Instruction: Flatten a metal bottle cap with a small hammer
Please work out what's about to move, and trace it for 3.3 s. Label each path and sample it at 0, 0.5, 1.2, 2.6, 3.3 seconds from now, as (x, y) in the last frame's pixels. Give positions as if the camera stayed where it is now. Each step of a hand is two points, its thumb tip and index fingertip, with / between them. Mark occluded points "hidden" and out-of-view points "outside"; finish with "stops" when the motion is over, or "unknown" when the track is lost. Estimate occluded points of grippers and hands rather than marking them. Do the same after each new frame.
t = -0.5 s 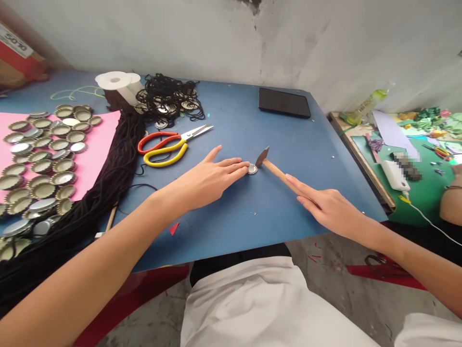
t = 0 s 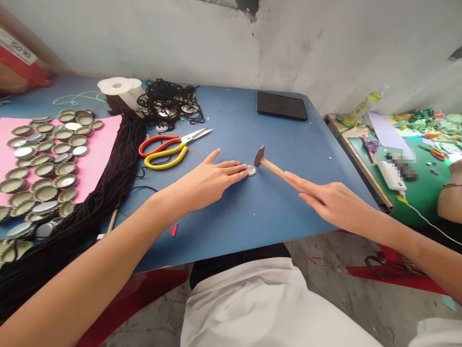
left hand: (218, 179)/(250, 175) (219, 179)/(250, 174) (223, 179)/(251, 176) (226, 179)/(250, 176) (229, 166)/(241, 168)

